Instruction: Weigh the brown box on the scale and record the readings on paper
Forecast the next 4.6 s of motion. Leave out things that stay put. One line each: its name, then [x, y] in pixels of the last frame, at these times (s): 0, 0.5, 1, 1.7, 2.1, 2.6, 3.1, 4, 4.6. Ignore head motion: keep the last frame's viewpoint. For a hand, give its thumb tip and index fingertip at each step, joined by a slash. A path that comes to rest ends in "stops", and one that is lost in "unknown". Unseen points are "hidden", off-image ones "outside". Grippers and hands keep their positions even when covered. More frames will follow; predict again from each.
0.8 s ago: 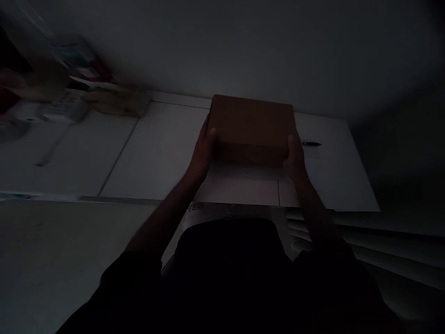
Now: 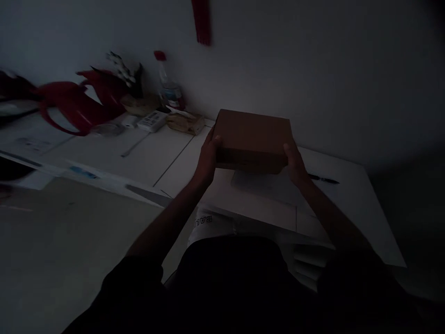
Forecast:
brown cardboard box: [252, 141] [199, 141] [191, 151] [227, 155] stops
black pen: [323, 179] [323, 179] [323, 179] [323, 179] [323, 179] [323, 179] [317, 178] [353, 176] [364, 195]
left hand: [219, 137]/[224, 127] [163, 143]/[166, 129] [157, 154]/[160, 141] [161, 155]/[134, 134] [243, 169]/[258, 148] [299, 211]/[314, 211] [318, 236]/[332, 233] [319, 233]/[324, 229] [319, 231]/[323, 228]
right hand: [284, 144]/[279, 131] [230, 135]/[228, 123] [218, 142]/[219, 132] [233, 140]/[223, 138] [272, 142]/[260, 140] [304, 166]/[296, 170] [331, 182]/[327, 174] [350, 181]/[352, 186] [341, 185]/[341, 191]

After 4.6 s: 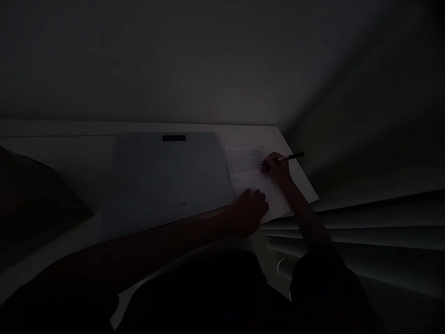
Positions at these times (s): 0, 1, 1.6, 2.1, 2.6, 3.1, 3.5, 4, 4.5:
black pen: [284, 159] [279, 164] [279, 163] [280, 164] [279, 163] [281, 162] [289, 164] [255, 156] [248, 155]
right hand: [264, 157]/[267, 162] [256, 162]/[263, 170] [257, 162]/[263, 169] [258, 161]/[263, 168] [258, 161]/[263, 168] [258, 161]/[263, 168] [267, 153]/[270, 161] [260, 157]/[260, 154] [254, 157]/[257, 154]

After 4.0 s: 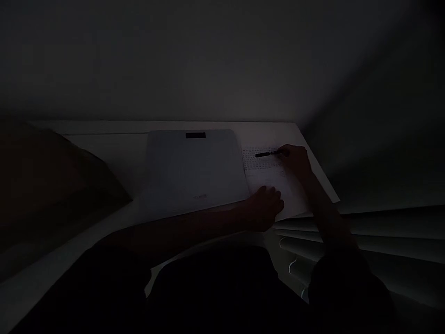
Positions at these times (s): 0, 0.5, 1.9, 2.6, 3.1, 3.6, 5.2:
brown cardboard box: [50, 190] [50, 190] [50, 190] [50, 190] outside outside [176, 149]
black pen: [271, 153] [265, 153] [257, 156] [268, 153] stops
left hand: [275, 212]/[277, 206] [276, 215]/[277, 207] [259, 236]/[269, 223] unknown
right hand: [276, 154]/[276, 152] [270, 154]/[273, 151] [256, 155]/[252, 156] [163, 162]/[154, 148] [39, 168]/[103, 147] [47, 177]/[69, 163] [226, 153]/[221, 135]

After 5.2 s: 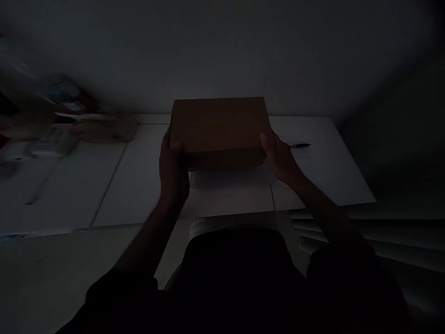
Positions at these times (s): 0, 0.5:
brown cardboard box: [221, 133] [236, 140]
left hand: [181, 140]/[182, 125] [201, 144]/[199, 131]
right hand: [261, 135]/[256, 123] [275, 144]/[269, 134]

